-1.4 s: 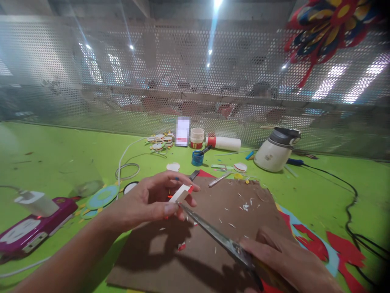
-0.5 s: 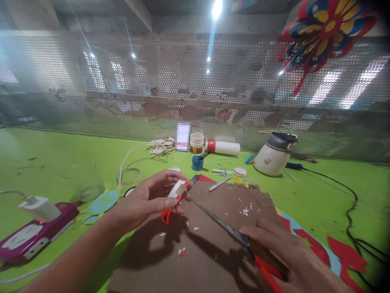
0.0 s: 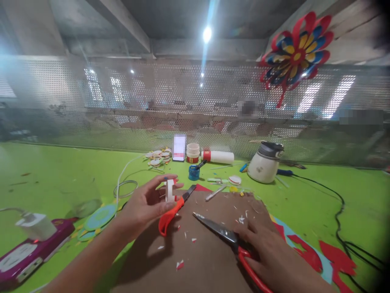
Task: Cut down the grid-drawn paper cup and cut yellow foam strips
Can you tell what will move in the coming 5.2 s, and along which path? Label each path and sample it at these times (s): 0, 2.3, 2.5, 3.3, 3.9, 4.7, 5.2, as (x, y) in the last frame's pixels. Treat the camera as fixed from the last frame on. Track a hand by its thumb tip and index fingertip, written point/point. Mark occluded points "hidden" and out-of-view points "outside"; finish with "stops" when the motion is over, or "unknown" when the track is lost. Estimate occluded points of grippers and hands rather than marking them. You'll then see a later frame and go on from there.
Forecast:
cut-down white paper cup base with red rim: (170, 191) (204, 230) (207, 226) (203, 241) (172, 186) (168, 185) (174, 191)
large scissors with red and yellow handles: (233, 238) (245, 263) (245, 263) (245, 263) (233, 237) (231, 240) (239, 238)
left hand: (175, 201)/(175, 179) (196, 213)/(213, 222) unknown
right hand: (246, 249)/(233, 239) (211, 227)/(209, 232) (213, 226)/(211, 230) (207, 236)/(200, 232) (237, 239)/(234, 226) (237, 247)/(235, 236) (243, 252)/(233, 229)

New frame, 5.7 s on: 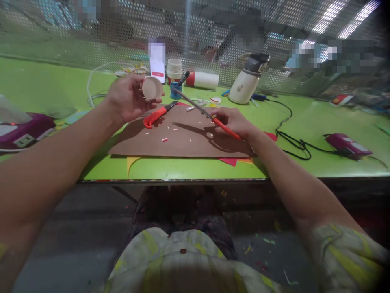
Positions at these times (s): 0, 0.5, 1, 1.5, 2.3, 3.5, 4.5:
cut-down white paper cup base with red rim: (152, 89) (155, 89) (158, 83) (147, 72) (148, 87) (160, 88) (159, 84)
large scissors with red and yellow handles: (210, 118) (211, 115) (219, 99) (199, 110) (193, 126) stops
left hand: (145, 77)/(156, 82) (152, 81)/(160, 84) (150, 76)/(161, 71) (137, 66)/(148, 59) (141, 72)/(154, 70) (153, 80)/(163, 78) (154, 80)/(160, 76)

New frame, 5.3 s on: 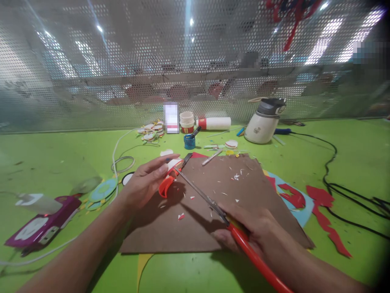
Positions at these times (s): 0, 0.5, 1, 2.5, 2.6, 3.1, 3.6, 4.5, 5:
right hand: (214, 228)/(214, 229) (213, 228)/(212, 228) (214, 229)/(215, 231) (212, 226)/(211, 226) (213, 227)/(211, 226) (213, 225)/(220, 233) (225, 217)/(227, 239) (228, 216)/(230, 242) (230, 214)/(225, 241)

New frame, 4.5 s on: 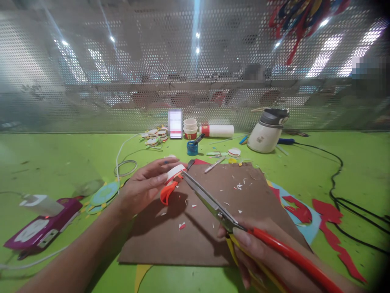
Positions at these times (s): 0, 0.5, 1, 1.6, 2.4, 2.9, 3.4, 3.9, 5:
large scissors with red and yellow handles: (227, 221) (227, 221) (227, 222) (228, 222) (227, 222) (227, 224) (231, 224) (229, 225) (230, 230)
left hand: (168, 176)/(176, 160) (168, 177)/(176, 161) (170, 178)/(176, 161) (171, 179)/(179, 165) (173, 180)/(182, 168) (172, 185)/(182, 171) (169, 179)/(172, 161) (175, 183)/(178, 157) (179, 188)/(182, 162)
right hand: (233, 228)/(233, 256) (234, 227)/(228, 256) (230, 227)/(226, 256) (231, 228)/(252, 270) (231, 228)/(253, 272) (225, 232)/(232, 260) (226, 237)/(220, 244) (223, 243)/(217, 234) (222, 243)/(215, 235)

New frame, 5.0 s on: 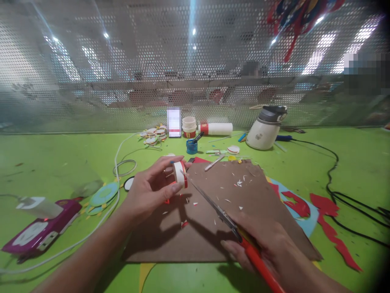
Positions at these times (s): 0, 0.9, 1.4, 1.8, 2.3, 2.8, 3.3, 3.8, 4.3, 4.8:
cut-down white paper cup base with red rim: (180, 174) (179, 175) (178, 178) (175, 180) (187, 196) (208, 230) (208, 230) (208, 232) (184, 196) (176, 190)
large scissors with red and yellow handles: (233, 226) (235, 228) (230, 220) (237, 207) (247, 200) (237, 214) (241, 200) (240, 201) (236, 207) (233, 213)
left hand: (181, 186)/(184, 160) (182, 186)/(187, 161) (179, 184)/(186, 164) (181, 187)/(186, 168) (188, 189)/(198, 190) (212, 213)/(221, 238) (212, 223)/(220, 235) (211, 213)/(221, 251) (181, 180)/(199, 200) (172, 175)/(189, 180)
right hand: (225, 239)/(218, 232) (229, 240)/(224, 245) (228, 237)/(221, 226) (235, 222)/(230, 233) (238, 215)/(234, 203) (228, 227)/(219, 205) (231, 226)/(225, 208) (232, 226)/(224, 206) (236, 221)/(226, 204) (229, 228)/(225, 218)

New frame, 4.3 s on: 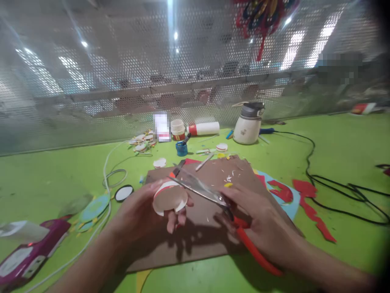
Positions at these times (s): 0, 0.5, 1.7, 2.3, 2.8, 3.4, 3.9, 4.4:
cut-down white paper cup base with red rim: (170, 198) (162, 194) (163, 191) (163, 188) (160, 186) (155, 182) (157, 189) (156, 187)
large scissors with red and yellow handles: (224, 202) (223, 208) (224, 204) (224, 208) (228, 203) (231, 211) (228, 219) hidden
left hand: (166, 183)/(186, 199) (156, 180)/(175, 182) (157, 178)/(176, 180) (162, 175)/(173, 182) (156, 175)/(172, 178) (152, 174)/(168, 172) (143, 197)/(169, 172) (152, 187)/(170, 174)
right hand: (225, 215)/(214, 200) (219, 222)/(215, 214) (224, 216)/(223, 214) (220, 218)/(220, 218) (225, 212)/(219, 210) (225, 219)/(215, 212) (229, 235)/(216, 230) unknown

